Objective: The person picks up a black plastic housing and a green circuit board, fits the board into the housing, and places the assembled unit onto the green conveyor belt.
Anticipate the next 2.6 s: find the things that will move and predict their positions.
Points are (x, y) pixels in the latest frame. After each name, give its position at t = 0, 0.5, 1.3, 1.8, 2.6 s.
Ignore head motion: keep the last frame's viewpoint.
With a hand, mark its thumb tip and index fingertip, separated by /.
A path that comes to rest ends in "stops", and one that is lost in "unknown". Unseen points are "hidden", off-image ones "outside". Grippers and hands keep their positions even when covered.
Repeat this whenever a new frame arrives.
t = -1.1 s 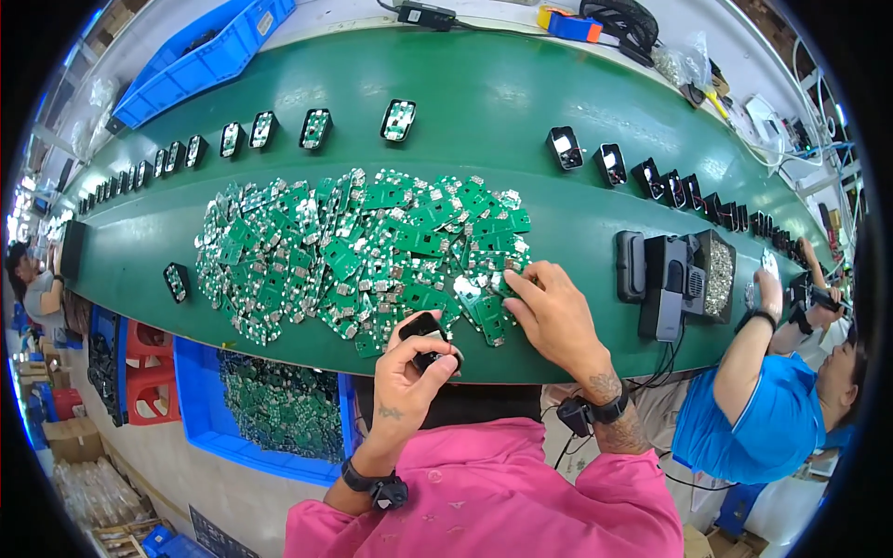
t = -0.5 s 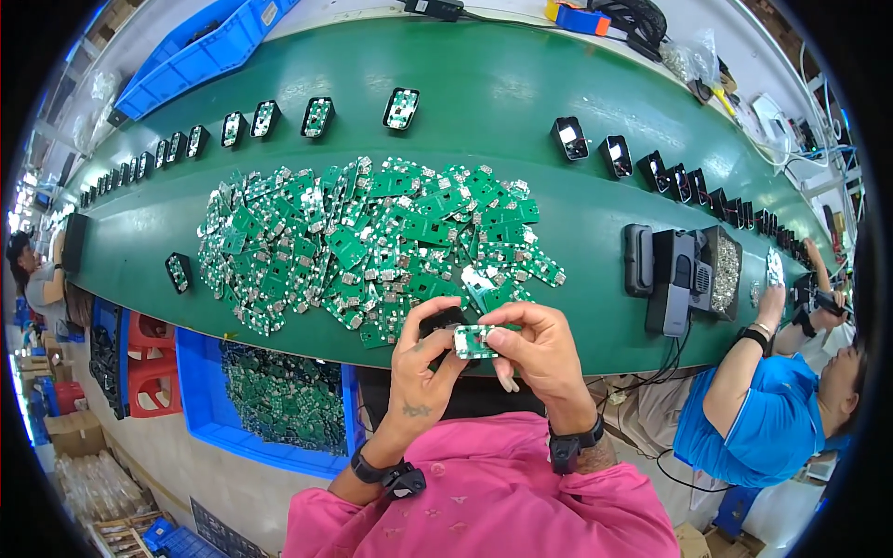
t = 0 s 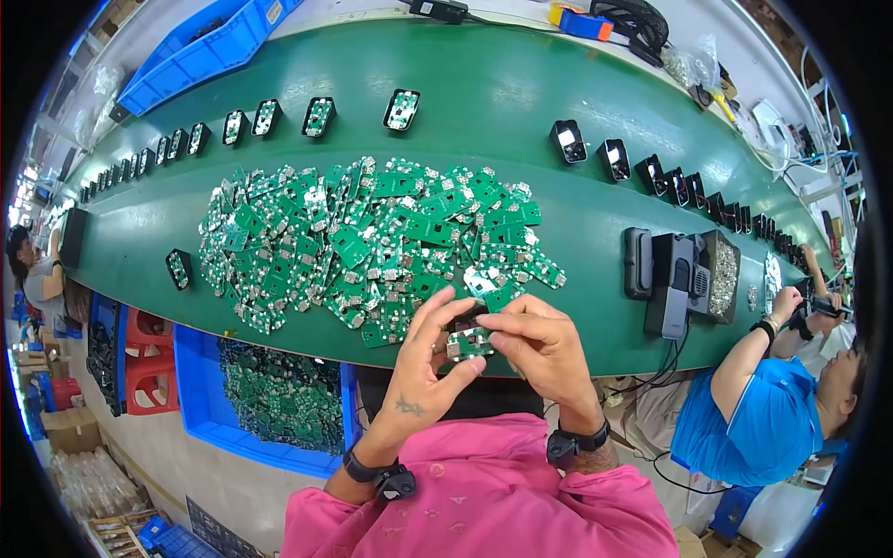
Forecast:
black plastic housing: (459, 325) (477, 314) (458, 312) (469, 317) (460, 310)
green circuit board: (470, 343) (485, 338) (481, 335) (478, 333) (464, 325)
left hand: (478, 359)/(463, 296) (490, 370)/(470, 292) (471, 338)/(460, 291) (464, 344)/(457, 297) (454, 332)/(453, 287)
right hand: (497, 339)/(484, 321) (505, 334)/(501, 312) (479, 348)/(479, 336) (489, 348)/(494, 346) (485, 333)/(491, 329)

